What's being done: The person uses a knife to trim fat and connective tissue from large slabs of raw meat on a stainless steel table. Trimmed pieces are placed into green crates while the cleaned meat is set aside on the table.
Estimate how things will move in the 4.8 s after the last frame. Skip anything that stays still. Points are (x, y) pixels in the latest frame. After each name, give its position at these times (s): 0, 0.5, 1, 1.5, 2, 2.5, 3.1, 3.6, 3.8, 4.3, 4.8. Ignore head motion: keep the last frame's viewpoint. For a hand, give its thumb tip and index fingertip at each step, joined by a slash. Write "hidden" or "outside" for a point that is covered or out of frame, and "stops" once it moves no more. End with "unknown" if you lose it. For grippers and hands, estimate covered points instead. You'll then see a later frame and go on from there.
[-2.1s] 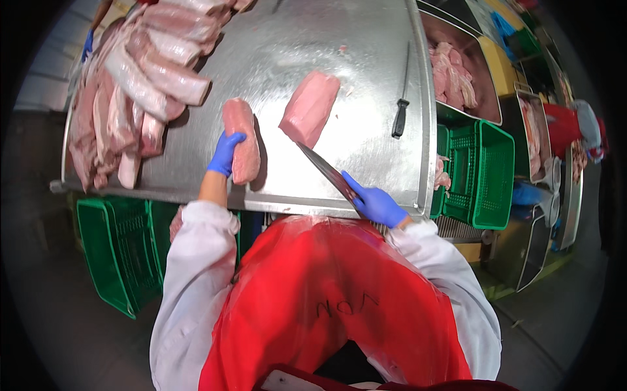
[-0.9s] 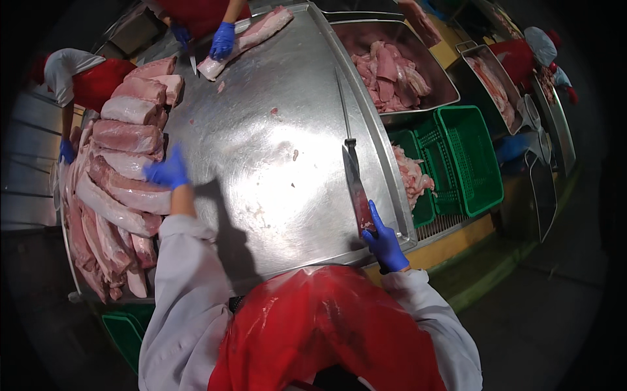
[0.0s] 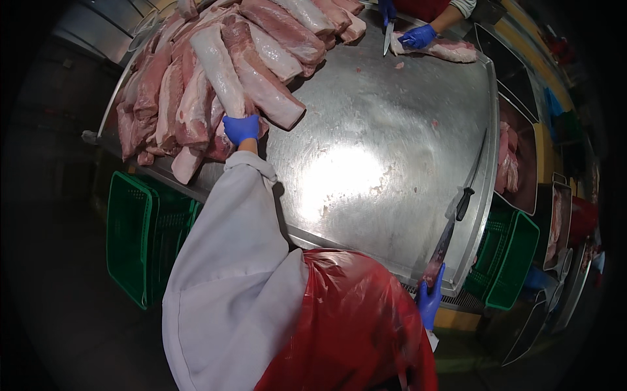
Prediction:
large black-handled knife: (437, 258) (437, 252) (437, 233) (433, 209) (436, 166) (431, 158) (409, 175) (363, 245) (361, 272) (430, 286) (456, 250)
long pork loin slab: (220, 71) (284, 168) (359, 185) (386, 172) (397, 178) (397, 176) (392, 168) (386, 174) (380, 146) (354, 147) (357, 153)
long meaty side strip: hidden hidden hidden hidden hidden hidden hidden hidden (411, 165) (411, 165) (408, 193)
left hand: (257, 116)/(230, 118) (283, 187)/(272, 174) (370, 187)/(347, 148) (405, 141)/(402, 127) (421, 153)/(431, 133) (420, 151)/(432, 135) (392, 166)/(404, 146) (401, 158)/(405, 137) (381, 138)/(374, 124) (348, 134)/(350, 128) (387, 204)/(383, 196)
right hand: (424, 282)/(445, 265) (428, 275)/(446, 256) (430, 253)/(448, 234) (424, 219)/(430, 213) (431, 167)/(449, 157) (425, 162)/(438, 149) (408, 173)/(422, 158) (360, 254)/(380, 232) (361, 290)/(371, 263) (424, 304)/(440, 282) (449, 265)/(465, 242)

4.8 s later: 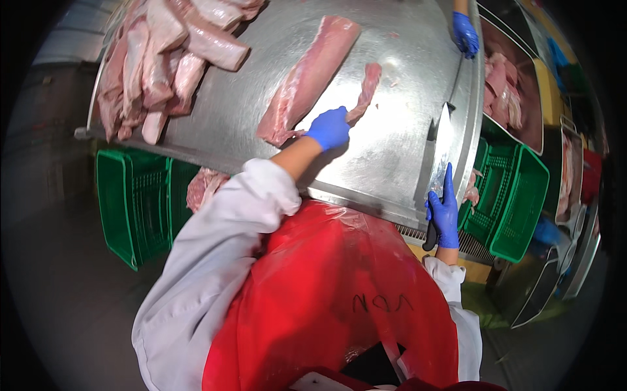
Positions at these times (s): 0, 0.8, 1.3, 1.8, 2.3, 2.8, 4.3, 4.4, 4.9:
large black-handled knife: (439, 176) (297, 159) (320, 97) (308, 130) (293, 139) (284, 133) (434, 186) (438, 191) (429, 142)
long pork loin slab: (309, 80) (309, 80) (308, 77) (308, 77) (298, 77) (294, 78) (320, 88) (325, 95) (343, 98)
long meaty side strip: (359, 106) (164, 200) hidden hidden hidden hidden hidden hidden hidden
thin sinew trimming: hidden hidden hidden hidden (237, 118) (225, 137) hidden hidden hidden
left hand: (344, 125)/(341, 118) (149, 205)/(149, 194) (279, 99)/(272, 98) (265, 97)/(261, 99) (224, 102)/(224, 103) (199, 136)/(198, 136) (326, 67)/(338, 32) (313, 126)/(315, 93) (376, 73)/(368, 70)
right hand: (431, 195)/(449, 166) (324, 173)/(302, 146) (323, 110)/(324, 79) (313, 136)/(301, 108) (308, 142)/(282, 121) (305, 138)/(284, 123) (423, 205)/(444, 181) (428, 207)/(450, 184) (424, 158)/(441, 134)

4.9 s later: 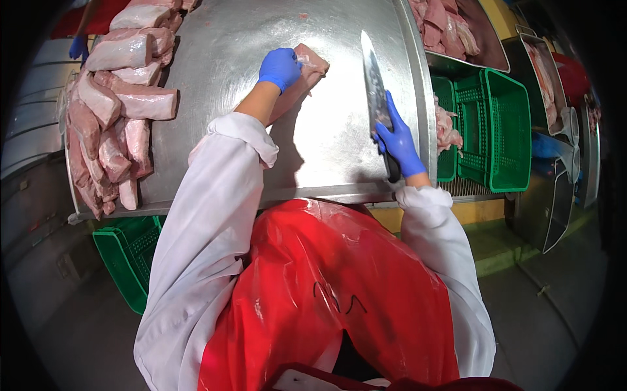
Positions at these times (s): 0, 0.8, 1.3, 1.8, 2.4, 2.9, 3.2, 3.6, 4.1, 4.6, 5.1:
large black-handled knife: (378, 108) (311, 78) (312, 106) (311, 121) (293, 124) (305, 155) (256, 106) (260, 124) (250, 158) (230, 165) (194, 162)
long pork loin slab: (279, 100) (274, 100) (265, 103) (260, 107) (255, 107) (248, 109) stops
pink fat strip: hidden hidden (275, 67) (267, 70) (249, 77) (198, 118) (232, 111) hidden hidden hidden hidden
wide fat strip: hidden hidden hidden hidden hidden hidden hidden hidden (196, 120) (151, 148) (120, 188)
left hand: (299, 62)/(292, 62) (291, 56)/(288, 57) (277, 47)/(277, 49) (263, 46)/(266, 46) (233, 45)/(237, 44) (157, 113)/(159, 110) (221, 118)/(219, 99) (231, 92)/(233, 81) (188, 97)/(189, 91) (138, 126)/(134, 128) (93, 169)/(89, 167)
right hand: (378, 126)/(388, 94) (313, 88)/(302, 60) (306, 101)/(296, 75) (311, 121)/(303, 92) (291, 125)/(282, 98) (317, 162)/(308, 134) (257, 112)/(251, 85) (254, 126)/(248, 98) (243, 154)/(240, 126) (229, 165)/(222, 140) (201, 172)/(190, 148)

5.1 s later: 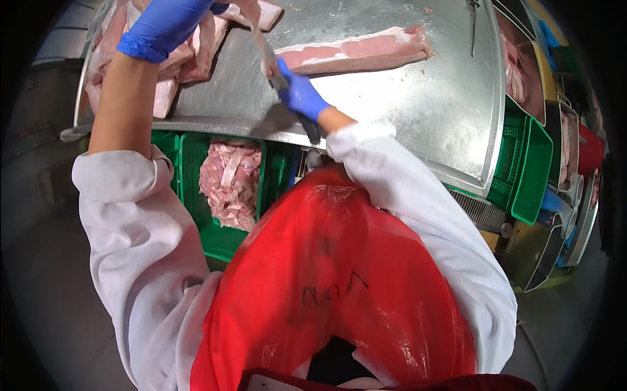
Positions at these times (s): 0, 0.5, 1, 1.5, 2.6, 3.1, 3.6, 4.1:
large black-handled knife: (281, 82) (351, 75) (414, 77) (399, 72) (384, 51) (381, 90) (356, 90) (323, 111)
long pork loin slab: (351, 53) (353, 59) (355, 65) (363, 79) (368, 80) (351, 89) stops
wide fat strip: (257, 27) (569, 155) hidden hidden hidden hidden hidden hidden
right hand: (285, 95)/(283, 65) (347, 80)/(347, 50) (414, 71)/(419, 46) (400, 86)/(405, 62) (382, 62)/(383, 38) (377, 97)/(378, 91) (359, 102)/(361, 83) (325, 127)/(331, 98)

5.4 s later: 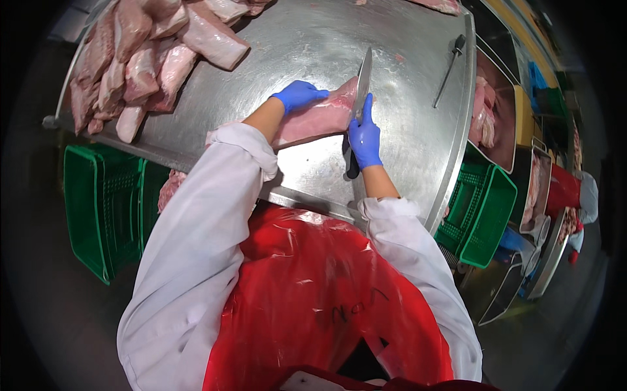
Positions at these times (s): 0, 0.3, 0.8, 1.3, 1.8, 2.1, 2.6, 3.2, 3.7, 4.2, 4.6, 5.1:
large black-handled knife: (359, 109) (365, 117) (363, 158) (355, 149) (347, 135) (348, 114) (332, 150) (296, 149) (273, 192) (218, 181) (271, 152) (275, 202)
long pork loin slab: (307, 120) (310, 124) (307, 127) (306, 126) (290, 126) (302, 139) (296, 136) (289, 140) stops
long pink meat trimming: hidden hidden hidden hidden hidden hidden (311, 103) (293, 115) (208, 127) (72, 202) (144, 227) hidden
left hand: (324, 97)/(315, 96) (336, 101)/(332, 101) (332, 98)/(328, 100) (328, 97)/(325, 98) (257, 106)/(254, 105) (306, 102)/(310, 89) (311, 93)/(312, 86) (301, 93)/(302, 83) (190, 78)/(189, 68) (42, 207)/(37, 182) (131, 233)/(125, 219) (167, 162)/(161, 147)
right hand: (354, 118)/(371, 95) (358, 130)/(379, 107) (367, 154)/(364, 125) (355, 155)/(354, 125) (348, 150)/(356, 119) (348, 126)/(358, 96) (330, 148)/(331, 118) (299, 160)/(298, 128) (279, 196)/(269, 163) (227, 194)/(214, 166) (267, 164)/(277, 131) (278, 223)/(283, 189)

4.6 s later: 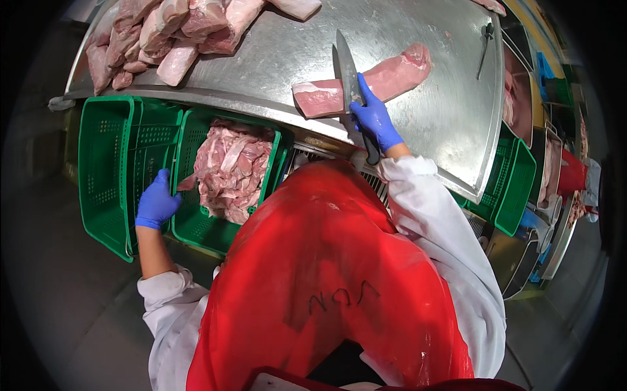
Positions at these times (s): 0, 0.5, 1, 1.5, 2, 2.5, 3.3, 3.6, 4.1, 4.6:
large black-handled knife: (354, 98) (362, 145) (341, 169) (354, 110) (313, 111) (312, 114) (414, 146) (459, 149) (470, 161) (456, 145)
small meat scrap: hidden hidden hidden hidden (301, 98) (238, 118) hidden hidden hidden hidden
trimmed pork loin half: hidden hidden hidden hidden hidden hidden (320, 63) (508, 46) hidden hidden
trimmed pork loin half: hidden hidden hidden hidden hidden hidden (412, 81) (412, 81) (483, 79) hidden
left hand: (173, 189)/(166, 173) (247, 91)/(240, 75) (238, 70)/(230, 62) (306, 84)/(299, 85) (296, 89)/(294, 92) (225, 128)/(221, 129) (314, 49)/(323, 55) (475, 46)/(465, 30) (472, 65)/(465, 56) outside
right hand: (351, 108)/(359, 80) (366, 167)/(370, 133) (348, 186)/(348, 150) (351, 120)/(364, 92) (311, 118)/(321, 95) (318, 121)/(313, 88) (423, 171)/(427, 142) (459, 171)/(470, 149) (462, 174)/(476, 159) (448, 161)/(462, 145)

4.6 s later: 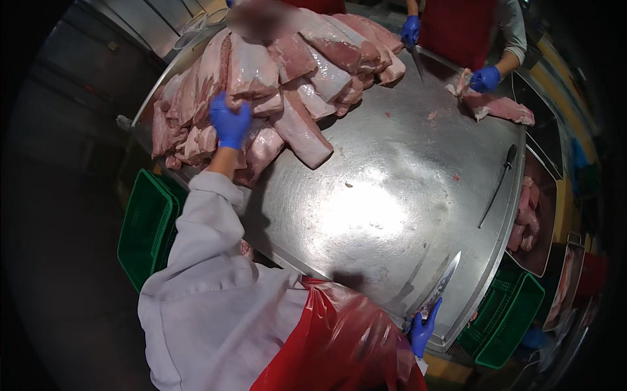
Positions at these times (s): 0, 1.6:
untrimmed pork loin slab: (245, 102) (213, 107)
left hand: (250, 102)/(230, 93) (193, 55)/(212, 44)

